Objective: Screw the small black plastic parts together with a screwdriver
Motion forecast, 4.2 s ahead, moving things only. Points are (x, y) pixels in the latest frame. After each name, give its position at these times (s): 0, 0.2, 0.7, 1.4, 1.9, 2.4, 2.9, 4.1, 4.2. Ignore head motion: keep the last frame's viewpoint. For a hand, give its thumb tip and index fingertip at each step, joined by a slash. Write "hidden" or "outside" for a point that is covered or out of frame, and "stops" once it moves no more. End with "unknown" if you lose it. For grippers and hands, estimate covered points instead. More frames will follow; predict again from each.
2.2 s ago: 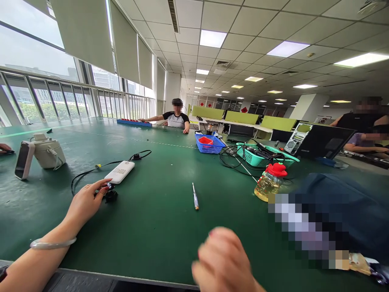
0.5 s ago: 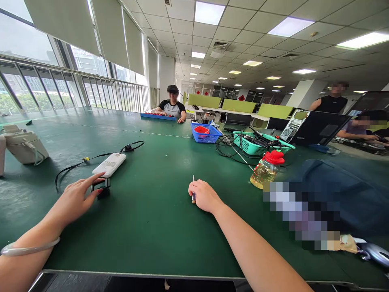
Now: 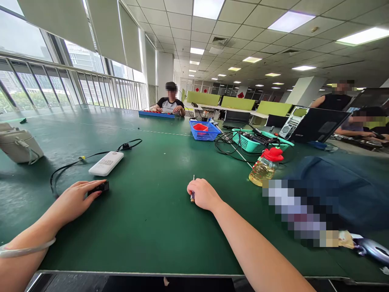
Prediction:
small clear-handled screwdriver: (193, 191) (193, 190) (208, 180) (207, 177) (203, 182) (192, 195) (197, 186) (203, 183) (203, 183)
black plastic parts assembly: (100, 187) (101, 188) (102, 189) (189, 177) (187, 180) stops
left hand: (100, 190)/(105, 181) (99, 189)/(106, 181) (104, 189)/(108, 182) (190, 181)/(194, 170) (189, 184)/(190, 178) stops
right hand: (195, 195)/(192, 197) (196, 194)/(192, 197) (211, 180)/(209, 178) (211, 169)/(209, 178) (197, 181)/(203, 188) (185, 196)/(189, 199) (193, 185)/(192, 189) (198, 179)/(200, 187) (199, 180)/(200, 187)

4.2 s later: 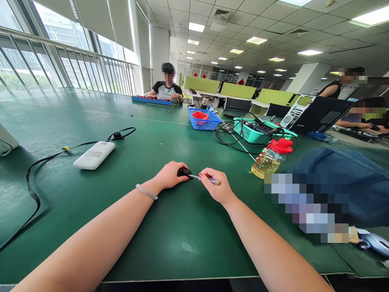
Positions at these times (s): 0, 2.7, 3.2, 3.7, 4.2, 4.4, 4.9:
small clear-handled screwdriver: (204, 178) (297, 149) (208, 180) (200, 181) (187, 196) (188, 194) (189, 193)
right hand: (199, 175)/(201, 183) (265, 129)/(249, 126) (205, 176)/(200, 184) (193, 179)/(194, 185) (177, 194)/(186, 197) (177, 193)/(186, 193) (180, 191)/(188, 195)

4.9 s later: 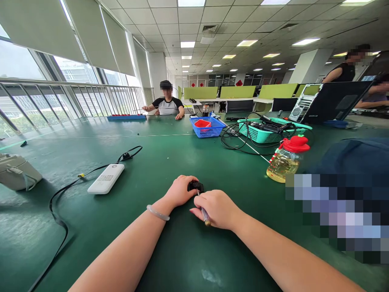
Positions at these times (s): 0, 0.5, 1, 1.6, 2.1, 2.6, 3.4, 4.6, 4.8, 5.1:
small clear-handled screwdriver: (203, 209) (218, 187) (211, 194) (216, 186) (215, 188) (213, 184) (217, 182) (216, 176) stops
right hand: (193, 209)/(202, 211) (212, 178)/(215, 190) (203, 193)/(206, 200) (208, 183)/(212, 189) (207, 186)/(211, 192) (210, 182)/(210, 186) (215, 177)/(217, 184) (221, 169)/(221, 172) stops

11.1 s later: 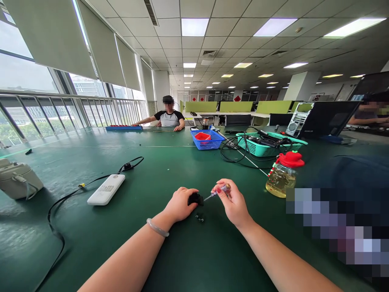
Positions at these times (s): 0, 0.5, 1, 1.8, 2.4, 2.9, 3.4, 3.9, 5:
small clear-handled screwdriver: (217, 192) (213, 195) (214, 191) (208, 199) (205, 205) (208, 197) (208, 195) (219, 189) (219, 191)
left hand: (195, 204)/(199, 193) (197, 205)/(199, 193) (196, 205)/(200, 194) (197, 206)/(200, 194) (200, 205)/(201, 196) (198, 207)/(201, 196) (198, 201)/(205, 194) (186, 191)/(195, 184) (188, 192)/(187, 193)
right hand: (217, 188)/(218, 184) (211, 195)/(207, 187) (214, 189)/(213, 184) (211, 201)/(204, 197) (208, 207)/(198, 207) (211, 196)/(205, 193) (209, 195)/(206, 194) (222, 188)/(221, 184) (221, 189)/(219, 185)

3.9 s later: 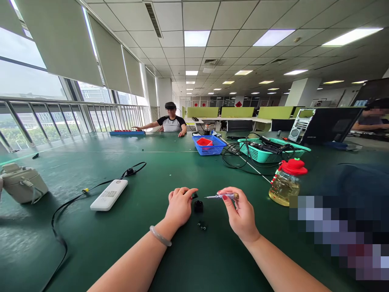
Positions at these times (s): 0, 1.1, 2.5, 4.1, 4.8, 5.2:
small clear-handled screwdriver: (222, 196) (221, 199) (225, 203) stops
black plastic parts assembly: (198, 207) (198, 207) (201, 208) (105, 217) (108, 214) (110, 213)
left hand: (189, 198)/(197, 191) (190, 198)/(189, 199) (203, 212)/(206, 201) (101, 222)/(104, 208) (107, 211)/(110, 202) (110, 207)/(111, 202)

